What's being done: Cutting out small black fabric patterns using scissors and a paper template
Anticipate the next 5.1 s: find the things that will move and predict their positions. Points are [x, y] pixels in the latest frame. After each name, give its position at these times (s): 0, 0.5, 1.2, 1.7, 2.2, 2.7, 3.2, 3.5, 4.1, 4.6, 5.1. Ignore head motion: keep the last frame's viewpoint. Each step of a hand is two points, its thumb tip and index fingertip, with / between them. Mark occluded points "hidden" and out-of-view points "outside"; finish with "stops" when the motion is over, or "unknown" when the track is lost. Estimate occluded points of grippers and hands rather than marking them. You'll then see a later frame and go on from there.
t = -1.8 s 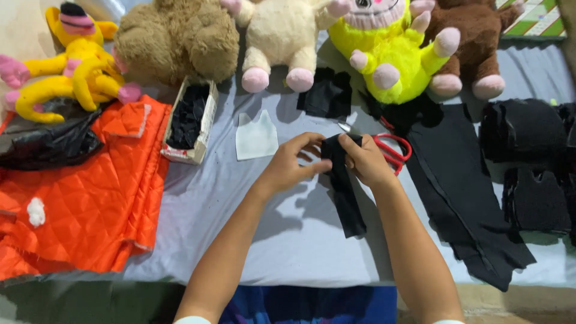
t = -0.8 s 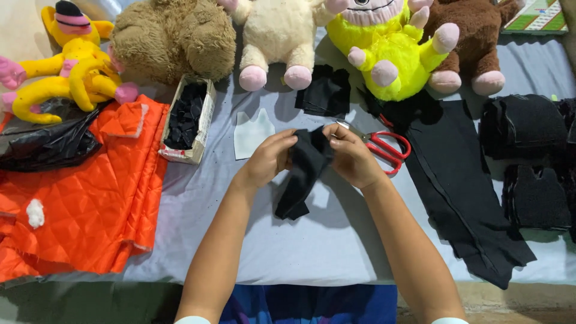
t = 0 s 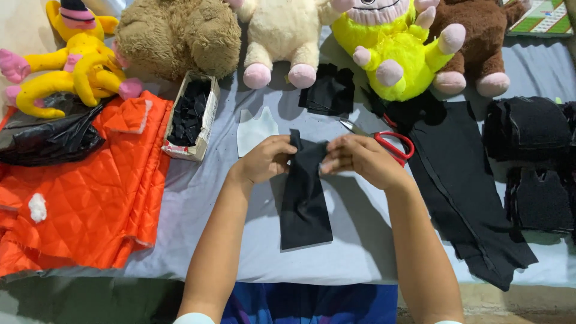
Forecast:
black fabric strip: [304, 192] [305, 190] [304, 195] [301, 193] [302, 194] [307, 215] [305, 189] stops
left hand: [289, 150]/[300, 148] [297, 149]/[289, 158] [288, 155]/[289, 151] [289, 154]/[287, 155] [291, 145]/[293, 146] [299, 180]/[302, 184] [283, 136]/[281, 136] [263, 116]/[257, 107] [260, 126]/[266, 135] [249, 123]/[251, 94] [272, 111]/[260, 122]
right hand: [344, 138]/[329, 148] [316, 145]/[317, 136] [304, 146]/[308, 146] [307, 138]/[307, 136] [319, 155]/[319, 141] [317, 187]/[316, 192] [315, 138]/[315, 133] [348, 121]/[346, 114] [353, 113]/[359, 99] [349, 123]/[348, 97] [368, 125]/[355, 125]

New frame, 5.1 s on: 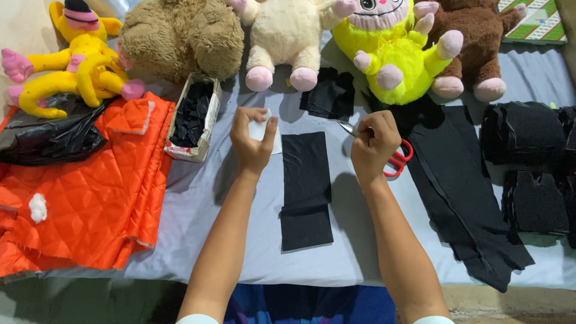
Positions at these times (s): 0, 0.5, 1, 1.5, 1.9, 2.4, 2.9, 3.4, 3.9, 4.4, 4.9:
white paper template: [262, 133] [262, 133] [262, 133] [262, 133] [262, 133] [256, 133] [298, 135] [309, 156] [308, 155] [302, 149] [300, 147]
left hand: [274, 114]/[262, 125] [244, 134]/[232, 144] [253, 131]/[254, 108] [261, 115]/[248, 102] [268, 133]/[240, 114] [260, 132]/[235, 103] [291, 132]/[278, 107] [304, 156]/[292, 130] [284, 139]/[283, 132] [283, 131]/[281, 132] [284, 128]/[281, 129]
right hand: [369, 129]/[356, 129] [333, 126]/[329, 132] [348, 134]/[347, 106] [358, 120]/[355, 103] [362, 122]/[366, 119] [359, 124]/[364, 120] [360, 123]/[361, 118] [384, 129]/[383, 125] [358, 137]/[355, 133] [329, 132]/[327, 131] [323, 132]/[321, 131]

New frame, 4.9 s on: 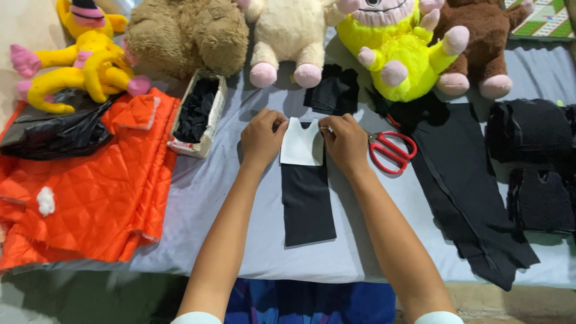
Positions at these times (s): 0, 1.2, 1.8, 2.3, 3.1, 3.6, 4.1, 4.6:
left hand: [286, 125]/[284, 125] [299, 134]/[294, 115] [312, 162]/[303, 144] [315, 162]/[307, 141] [296, 144]/[292, 128] [296, 146]/[293, 129] [292, 135]/[289, 120] [278, 129]/[285, 125]
right hand: [325, 128]/[324, 127] [328, 119]/[325, 117] [327, 119]/[326, 115] [328, 119]/[326, 116] [322, 124]/[317, 119] [320, 123]/[316, 122] [326, 127]/[321, 122] [328, 124]/[327, 118]

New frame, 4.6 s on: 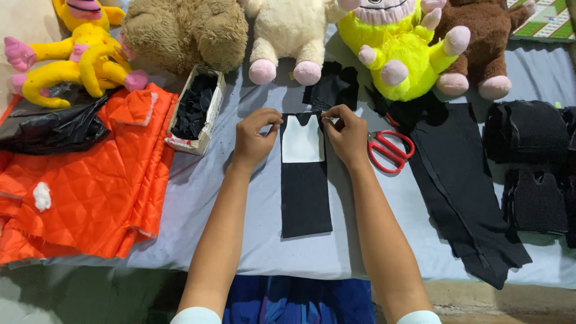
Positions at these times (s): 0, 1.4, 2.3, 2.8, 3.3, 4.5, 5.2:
small yellow-green chalk: hidden hidden hidden hidden [336, 115] [326, 128] [322, 129]
left hand: [276, 126]/[283, 122] [290, 140]/[293, 124] [308, 150]/[306, 133] [322, 150]/[318, 126] [322, 151]/[318, 127] [322, 152]/[316, 127] [317, 153]/[317, 127]
right hand: [326, 121]/[325, 115] [320, 144]/[316, 137] [321, 135]/[319, 133] [329, 120]/[327, 116] [338, 116]/[336, 111] [331, 129]/[330, 129] [325, 132]/[329, 135]

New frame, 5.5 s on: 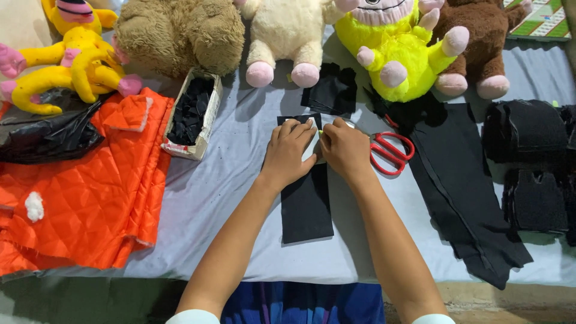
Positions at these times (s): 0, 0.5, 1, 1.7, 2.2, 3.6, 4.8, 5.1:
small yellow-green chalk: [320, 132] [315, 123] [321, 128] [317, 115] [313, 120] hidden hidden hidden
left hand: [315, 157]/[315, 131] [310, 160]/[314, 135] [317, 157]/[315, 133] [312, 160]/[312, 138] [313, 159]/[309, 144] [317, 160]/[312, 147] [309, 162]/[305, 170] [313, 161]/[312, 147]
right hand: [325, 134]/[328, 139] [324, 123]/[322, 130] [332, 129]/[326, 131] [330, 114]/[322, 119] [323, 117]/[324, 116] [315, 113]/[310, 118] [311, 115]/[304, 118] [315, 109]/[306, 115]

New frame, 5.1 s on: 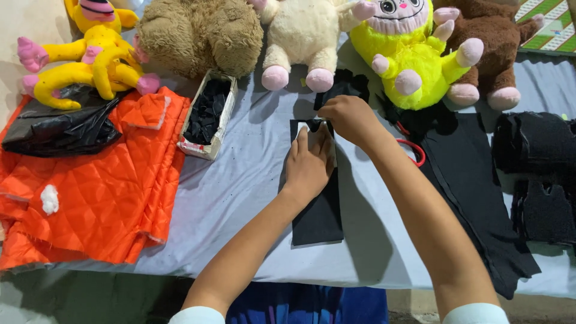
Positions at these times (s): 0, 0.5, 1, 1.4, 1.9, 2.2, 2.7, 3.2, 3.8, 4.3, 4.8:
small yellow-green chalk: hidden [319, 119] [318, 121] hidden hidden hidden hidden [313, 130] hidden hidden hidden
left hand: [326, 163]/[325, 148] [331, 158]/[329, 135] [332, 158]/[327, 135] [326, 162]/[318, 153] [327, 162]/[323, 147] [327, 162]/[321, 149] [331, 162]/[331, 139] [329, 163]/[318, 140] [335, 160]/[330, 135] [327, 161]/[327, 141] [328, 158]/[331, 132]
right hand: [329, 111]/[320, 117] [324, 109]/[321, 116] [326, 116]/[320, 117] [328, 115]/[320, 120] [324, 119]/[322, 126] [329, 114]/[327, 123] [324, 127]/[317, 130] [321, 129]/[315, 128] [320, 123]/[314, 123] [314, 129]/[313, 130] [312, 112]/[310, 112]

